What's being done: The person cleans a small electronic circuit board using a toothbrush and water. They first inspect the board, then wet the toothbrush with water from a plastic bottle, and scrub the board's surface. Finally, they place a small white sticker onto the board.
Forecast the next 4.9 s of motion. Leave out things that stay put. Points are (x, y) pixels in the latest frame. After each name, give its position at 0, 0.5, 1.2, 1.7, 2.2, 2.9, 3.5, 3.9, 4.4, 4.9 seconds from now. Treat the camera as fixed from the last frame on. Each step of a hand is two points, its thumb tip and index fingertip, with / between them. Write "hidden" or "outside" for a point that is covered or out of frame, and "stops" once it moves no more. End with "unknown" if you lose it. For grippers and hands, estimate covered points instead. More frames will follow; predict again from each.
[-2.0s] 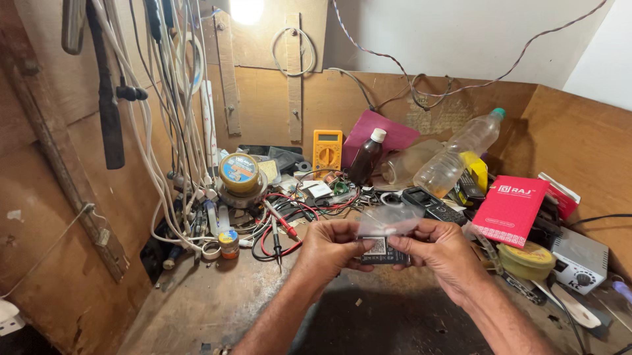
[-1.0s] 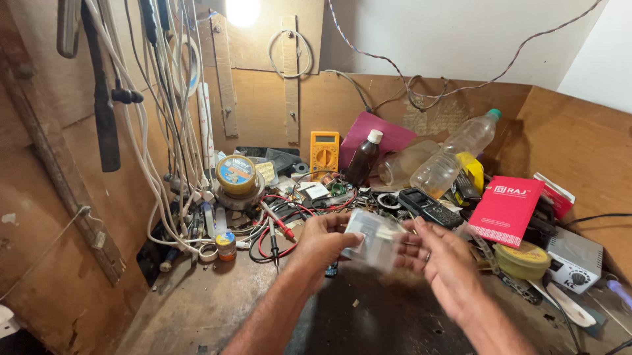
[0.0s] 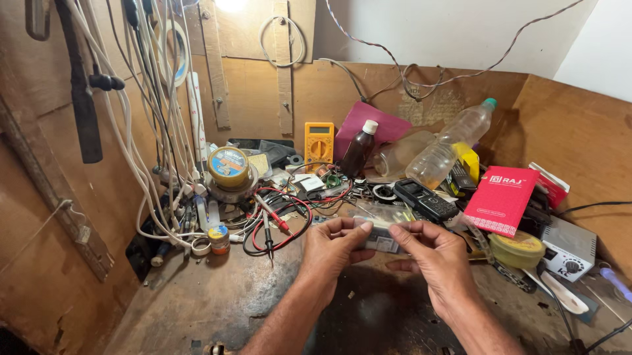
phone battery in clear plastic bag: (381, 235) (381, 234) (394, 256) (459, 277) outside hidden hidden hidden hidden hidden
left hand: (367, 225)/(367, 226) (372, 237)/(370, 230) (381, 249)/(381, 234) (410, 256)/(402, 252) outside unknown
right hand: (398, 230)/(395, 231) (403, 239)/(400, 236) (398, 262)/(395, 257) (466, 279)/(465, 275) outside unknown

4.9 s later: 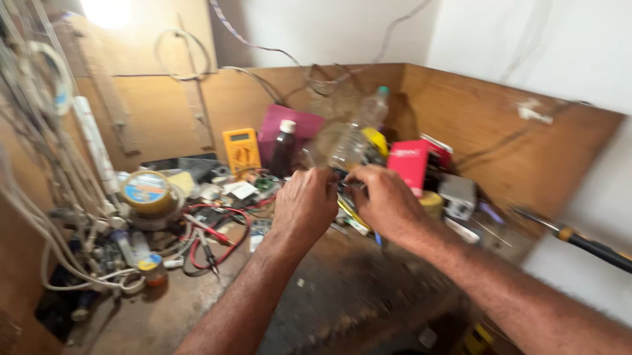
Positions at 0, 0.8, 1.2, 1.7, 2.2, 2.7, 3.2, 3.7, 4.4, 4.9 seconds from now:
small blue phone circuit board: (260, 235) (260, 235) (243, 237) (239, 244) (249, 221) (247, 221) (249, 219) (232, 216) (232, 215) (244, 219)
small white sticker: (258, 242) (258, 242) (237, 242) (240, 250) (250, 220) (243, 218) (244, 218) hidden hidden hidden
left hand: (335, 186)/(333, 183) (265, 248)/(233, 210) (248, 243)/(218, 222) (240, 232)/(230, 229) (233, 213)/(226, 209) (203, 204)/(223, 196) (215, 206)/(220, 198) (216, 208)/(216, 200) stops
right hand: (350, 188)/(350, 181) (292, 212)/(292, 206) (275, 206)/(276, 201) (272, 210)/(273, 205) (259, 219)/(260, 213) (254, 213)/(249, 216) (245, 205)/(249, 200) (232, 215)/(236, 210) (228, 218)/(235, 212) (239, 202)/(246, 201)

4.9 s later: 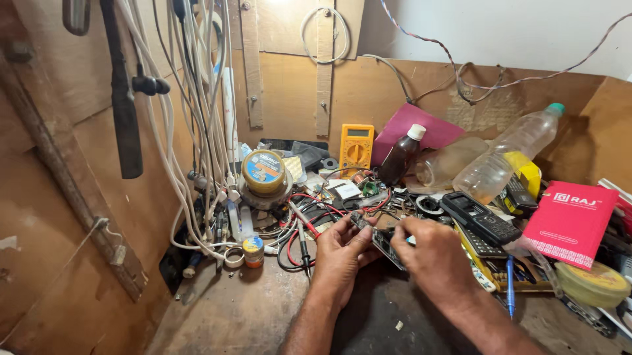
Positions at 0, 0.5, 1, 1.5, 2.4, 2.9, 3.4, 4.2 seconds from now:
small blue phone circuit board: (380, 243) (375, 242) (375, 242) (377, 241) (397, 259) (397, 280) (398, 276) (382, 264)
small white sticker: hidden (399, 233) hidden hidden hidden hidden hidden (391, 251)
left hand: (368, 230)/(369, 219) (358, 233)/(356, 214) (356, 235)/(350, 214) (355, 234)/(348, 212) (371, 226)/(382, 232) (386, 245)/(398, 248) (385, 245)/(401, 246) (371, 231)/(381, 238)
right hand: (394, 231)/(400, 233) (412, 227)/(415, 227) (415, 232)/(416, 226) (414, 240)/(410, 233) (425, 243)/(421, 228) (406, 248)/(396, 229) (405, 235)/(395, 221) (449, 240)/(450, 238)

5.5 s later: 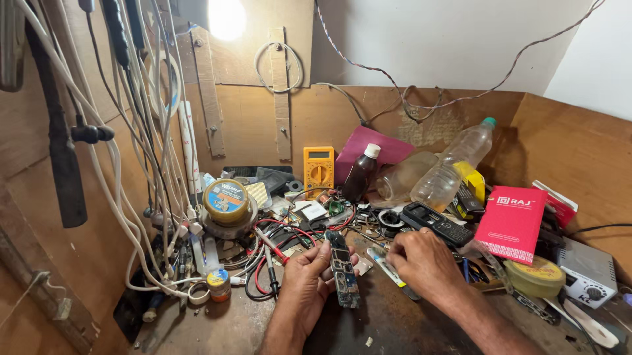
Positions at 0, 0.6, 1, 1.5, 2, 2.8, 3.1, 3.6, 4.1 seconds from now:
worn green and white toothbrush: hidden (365, 251) (385, 250) (393, 249) (446, 214) (466, 221) (482, 225) (447, 231) (456, 215)
clear plastic bottle with yellowish liquid: (452, 167) (452, 167) (452, 167) (452, 167) (452, 167) (463, 165) (467, 125) (368, 180) (345, 268)
green bottle cap: (490, 122) (490, 122) (490, 122) (490, 122) (490, 122) (500, 122) (516, 57) (415, 92) (438, 234)
flat tool with blue and yellow label: (391, 272) hidden hidden hidden (411, 280) stops
left hand: (326, 242)/(344, 247) (325, 243)/(336, 243) (352, 238)/(349, 234) (365, 266)/(352, 236) (419, 179)/(410, 159) (461, 190)/(435, 166) (456, 176)/(426, 126) (357, 251)/(329, 202) (300, 320)/(305, 249)
right hand: (388, 256)/(396, 252) (359, 259)/(378, 254) (376, 252)/(393, 247) (397, 247)/(395, 231) (433, 227)/(442, 209) (446, 224)/(458, 220) (460, 223)/(469, 217) (430, 230)/(434, 230) (455, 221)/(432, 241)

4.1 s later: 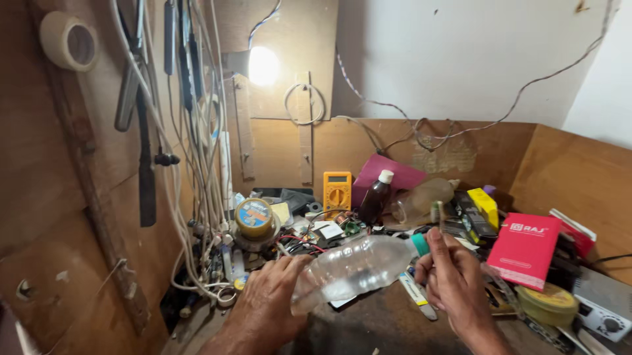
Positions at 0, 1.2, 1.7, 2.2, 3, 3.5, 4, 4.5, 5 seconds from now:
worn green and white toothbrush: (438, 229) (417, 251) (428, 258) (442, 253) (465, 279) (462, 280) (453, 292) (451, 294) (465, 271)
clear plastic bottle with yellowish liquid: (341, 273) (328, 285) (328, 283) (328, 277) (329, 277) (333, 273) (345, 266) (343, 268) (336, 267)
green bottle cap: (420, 244) (412, 275) (408, 270) (417, 259) (431, 313) stops
left hand: (301, 317)/(308, 256) (347, 308)/(341, 255) (343, 308)/(338, 250) (347, 300)/(337, 248) (345, 306)/(335, 249) (347, 316)/(347, 242) (363, 297)/(370, 240) (359, 305)/(365, 242) (353, 307)/(347, 230)
right hand: (438, 234)/(420, 253) (406, 261)/(403, 265) (414, 268)/(421, 280) (418, 274)/(418, 258) (476, 291)/(469, 267) (474, 285)/(463, 265) (470, 303)/(458, 279) (471, 307)/(456, 283) (480, 280)/(472, 275)

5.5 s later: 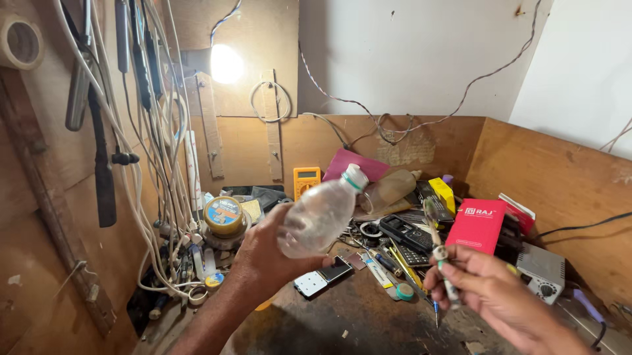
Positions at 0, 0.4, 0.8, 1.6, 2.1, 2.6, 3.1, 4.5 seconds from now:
worn green and white toothbrush: (440, 255) (409, 276) (429, 254) (399, 167) (396, 174) (397, 178) (390, 176) (436, 264)
clear plastic bottle with yellowish liquid: (306, 232) (288, 237) (309, 237) (337, 247) (337, 248) (336, 246) (338, 246) (404, 139)
green bottle cap: (404, 292) (401, 290) (397, 267) (387, 191) (385, 195) (384, 192) (385, 192) (419, 55)
left hand: (332, 267)/(301, 208) (321, 249)/(293, 218) (337, 259)/(304, 213) (353, 274)/(327, 226) (352, 274)/(327, 230) (351, 274)/(327, 227) (351, 272)/(326, 227) (429, 146)/(389, 132)
right hand: (448, 269)/(436, 268) (398, 294)/(413, 276) (407, 260)/(417, 256) (378, 194)/(387, 188) (384, 190)/(396, 197) (385, 193)/(388, 197) (381, 187)/(384, 196) (427, 268)/(431, 265)

